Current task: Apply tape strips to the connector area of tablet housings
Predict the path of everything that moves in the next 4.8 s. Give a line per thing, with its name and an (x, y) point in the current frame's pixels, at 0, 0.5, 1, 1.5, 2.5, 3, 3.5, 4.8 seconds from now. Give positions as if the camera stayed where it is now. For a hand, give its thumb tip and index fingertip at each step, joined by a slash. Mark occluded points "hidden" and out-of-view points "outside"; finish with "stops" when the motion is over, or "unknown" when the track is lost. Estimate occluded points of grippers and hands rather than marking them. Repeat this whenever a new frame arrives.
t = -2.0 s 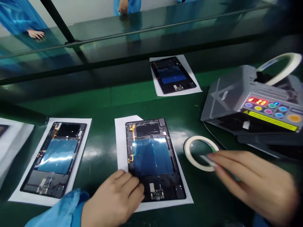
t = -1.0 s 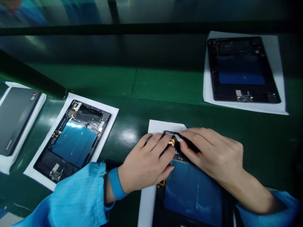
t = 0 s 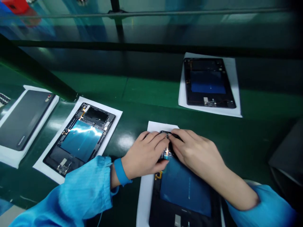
small white tape strip: outside outside outside (220, 160) (224, 161) (225, 160) (225, 162) (215, 170)
left hand: (168, 160)/(169, 141) (167, 151)/(173, 138) (166, 153)/(172, 140) (212, 159)/(201, 156) (218, 160)/(209, 160) (218, 159)/(212, 160) (217, 159)/(212, 160) (210, 154)/(204, 155)
right hand: (174, 140)/(171, 138) outside outside (223, 163)/(216, 153) (224, 162)/(216, 151) (225, 162)/(220, 151) (225, 163)/(217, 152) (216, 171)/(213, 156)

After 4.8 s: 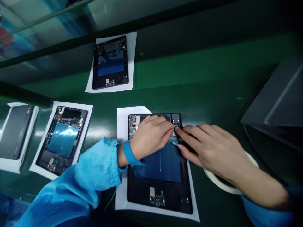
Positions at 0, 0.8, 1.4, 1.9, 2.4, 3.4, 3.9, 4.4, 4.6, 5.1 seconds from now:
open tablet housing on white paper: (111, 63) (111, 63) (111, 63) (111, 63) (111, 63) (72, 75) (66, 75) (150, 160) (150, 161) (152, 169)
small white tape strip: (175, 143) (175, 125) (175, 125) (174, 127) (175, 129) (166, 131) (166, 131) hidden hidden hidden
small white tape strip: outside outside outside outside outside outside outside outside outside (187, 164)
left hand: (173, 130)/(171, 131) (172, 130)/(169, 133) (173, 129)/(169, 133) (172, 130)/(169, 133) (168, 138)/(167, 134) (70, 102)/(75, 95) (66, 94)/(67, 92) (150, 218)/(153, 215) (150, 216)/(154, 219) (132, 147)/(131, 138)
right hand: (179, 144)/(177, 130) (180, 129)/(179, 123) (181, 128)/(178, 124) (177, 131)/(179, 132) (183, 142)/(176, 131) (175, 151)/(169, 138) (172, 149)/(168, 136) outside outside (192, 164)/(187, 157)

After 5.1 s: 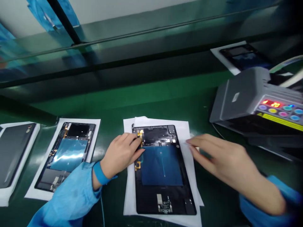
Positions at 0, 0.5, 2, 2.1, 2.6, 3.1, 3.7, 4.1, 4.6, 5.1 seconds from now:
small white tape strip: (188, 143) (144, 127) (173, 132) (173, 132) (172, 132) (172, 133) stops
white tape strip: hidden hidden hidden hidden hidden hidden outside (246, 153) (172, 151) (140, 130)
left hand: (142, 149)/(140, 142) (143, 147)/(142, 134) (170, 138)/(168, 140) (170, 138)/(168, 141) (171, 138)/(169, 141) (169, 137)/(168, 140) (168, 133)/(169, 135) (167, 136)/(168, 138) (167, 141)/(166, 142) (145, 146)/(142, 135)
right hand: (191, 148)/(187, 145) (156, 132)/(153, 129) (179, 136)/(176, 131) (178, 135)/(175, 131) (177, 135)/(175, 131) (174, 136)/(173, 137) outside unknown

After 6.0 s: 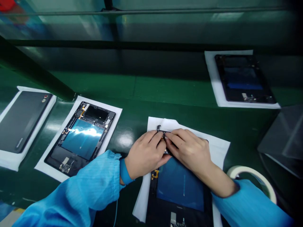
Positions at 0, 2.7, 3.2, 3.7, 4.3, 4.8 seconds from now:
open tablet housing on white paper: (243, 79) (216, 161) (187, 175) stops
white tape strip: (165, 136) (66, 115) stops
white tape strip: hidden hidden outside outside (195, 130) (180, 129)
left hand: (170, 155)/(166, 141) (167, 174)/(168, 164) (166, 182)/(156, 167) (177, 183)/(180, 170) (172, 141)/(172, 133) (174, 143)/(171, 137)
right hand: (169, 137)/(167, 135) outside/(213, 214) outside outside (188, 130)/(183, 127) (181, 131)/(180, 129)

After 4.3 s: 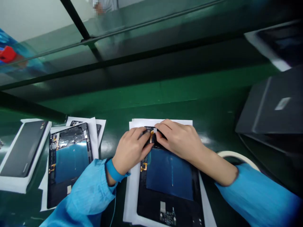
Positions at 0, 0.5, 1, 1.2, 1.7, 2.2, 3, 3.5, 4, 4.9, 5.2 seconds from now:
white tape strip: (155, 131) (148, 131) (147, 133) (149, 133) (154, 131) (159, 130) stops
small white tape strip: hidden hidden hidden hidden hidden hidden outside (281, 162) (197, 153) (196, 155) (192, 159)
left hand: (151, 143)/(150, 135) (152, 144)/(151, 139) (152, 145)/(149, 141) (152, 145)/(150, 138) (151, 137)/(153, 126) (155, 140)/(153, 129) (152, 141)/(154, 131) (162, 151)/(162, 141) (191, 149)/(186, 146) (189, 147)/(186, 149) (186, 145)/(187, 148)
right hand: (159, 130)/(158, 128) (156, 132)/(156, 130) (155, 133)/(155, 132) (155, 136)/(155, 134) (173, 162)/(166, 153) outside outside (282, 167)/(284, 165) (205, 156)/(193, 143) (198, 156)/(192, 142) (197, 158)/(192, 145)

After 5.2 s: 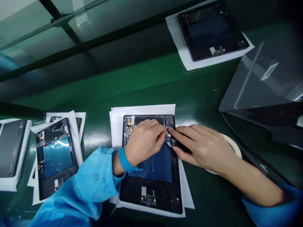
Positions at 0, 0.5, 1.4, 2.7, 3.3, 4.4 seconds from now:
small white tape strip: (169, 144) (169, 146) (167, 143) (170, 130) (170, 128) (168, 128)
right hand: (174, 144)/(170, 131) (174, 145)/(170, 134) (175, 146)/(167, 136) (174, 131)/(173, 126) (173, 131)/(174, 126) (172, 135)/(171, 131)

